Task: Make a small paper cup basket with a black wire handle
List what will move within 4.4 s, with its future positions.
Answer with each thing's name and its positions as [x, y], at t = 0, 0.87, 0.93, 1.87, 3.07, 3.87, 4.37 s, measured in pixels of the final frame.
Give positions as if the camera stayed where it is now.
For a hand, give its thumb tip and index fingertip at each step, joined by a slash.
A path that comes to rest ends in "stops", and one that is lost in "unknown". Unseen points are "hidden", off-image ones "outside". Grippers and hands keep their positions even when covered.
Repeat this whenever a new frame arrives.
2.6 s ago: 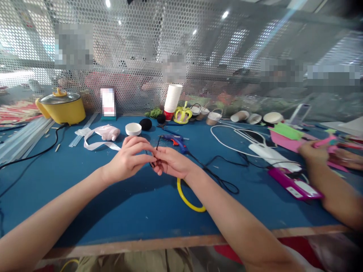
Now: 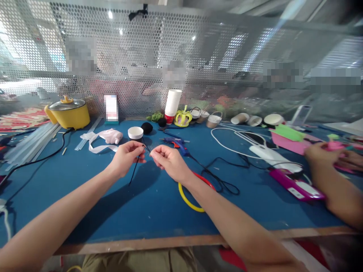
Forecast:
long black wire: [140, 153] [129, 155] [128, 155] [128, 138] [133, 126] [140, 153] [137, 156]
red and yellow scissors: [185, 185] [185, 185] [185, 185] hidden [151, 159] [160, 158] [161, 159]
left hand: [147, 147]/[144, 148] [133, 149]/[132, 150] [133, 148]/[132, 150] [128, 139]/[131, 140] [134, 129]/[135, 129] [148, 140]/[145, 143] [147, 140]/[145, 142]
right hand: [151, 152]/[152, 157] [175, 152]/[180, 154] [175, 163]/[182, 162] unknown

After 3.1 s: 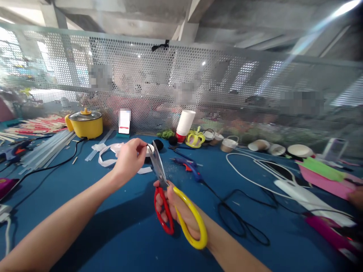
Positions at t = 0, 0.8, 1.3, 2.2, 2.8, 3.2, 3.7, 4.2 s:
long black wire: [147, 145] [152, 177] [148, 179] [144, 180] [156, 162] [167, 170] stops
red and yellow scissors: [167, 189] [173, 185] [174, 186] [176, 192] [175, 197] stops
left hand: [147, 148]/[148, 148] [162, 163]/[158, 166] [160, 163]/[157, 165] [159, 164]/[156, 164] [159, 164]/[159, 163] [167, 174]/[167, 173] [165, 172]/[166, 172] [165, 170]/[165, 170]
right hand: [167, 184]/[157, 184] [156, 196]/[169, 174] [158, 196]/[170, 176] [163, 191]/[168, 184] [180, 204]/[172, 190] [170, 176]/[173, 173] [169, 169]/[169, 173] [167, 168]/[168, 172]

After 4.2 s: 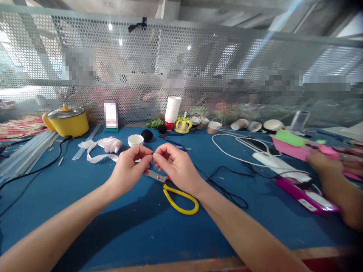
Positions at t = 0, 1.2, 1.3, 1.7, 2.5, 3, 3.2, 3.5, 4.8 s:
long black wire: [152, 156] [149, 155] [149, 155] [137, 160] [139, 162] stops
blue hot glue gun: [179, 150] [179, 150] [179, 150] [179, 151] [179, 156] [175, 160] stops
left hand: [153, 156]/[152, 157] [149, 156]/[149, 157] [149, 155]/[148, 156] [145, 152]/[143, 153] [145, 144]/[144, 144] [147, 147]/[145, 147] stops
right hand: [154, 155]/[156, 158] [152, 155]/[150, 160] [154, 151]/[153, 156] [181, 154]/[182, 154] [169, 165]/[171, 172] [168, 170]/[167, 171] [168, 171]/[165, 172] [167, 169]/[164, 170] [169, 168]/[165, 170]

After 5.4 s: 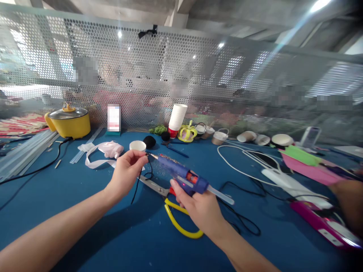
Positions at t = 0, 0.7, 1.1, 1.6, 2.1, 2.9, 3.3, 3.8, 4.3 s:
long black wire: [140, 175] [140, 175] [141, 176] [139, 172] [141, 175] [147, 161] [145, 160] [147, 164] [147, 164]
red and yellow scissors: [168, 195] [168, 195] [168, 195] [168, 195] [168, 195] [168, 195] [168, 195] [195, 216] [208, 218]
blue hot glue gun: [181, 174] [181, 175] [182, 176] [181, 174] [183, 175] [184, 161] [184, 165] stops
right hand: [174, 185]/[167, 184] [173, 184]/[170, 187] [173, 185]/[171, 191] [174, 183]/[173, 188] [175, 182]/[172, 185] [180, 159]/[184, 168] [164, 178]/[171, 175] [193, 214]/[189, 210] [163, 191]/[163, 184]

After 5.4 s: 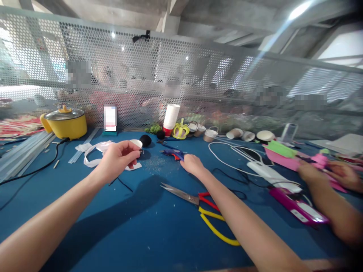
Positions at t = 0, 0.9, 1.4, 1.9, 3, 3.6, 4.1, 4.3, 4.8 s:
long black wire: [128, 166] [132, 169] [133, 169] [132, 169] [140, 155] stops
right hand: [182, 161]/[184, 161] [158, 141]/[141, 151] [156, 143]/[141, 152] [156, 144]/[141, 151] [155, 145]/[141, 151] [154, 145]/[141, 151] [158, 142]/[143, 148] stops

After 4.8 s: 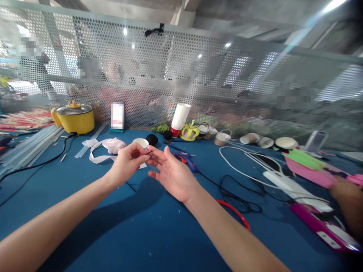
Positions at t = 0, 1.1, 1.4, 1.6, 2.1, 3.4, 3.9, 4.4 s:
long black wire: [148, 153] [143, 149] [143, 150] [142, 150] [134, 161] [131, 171] [128, 172] [132, 175]

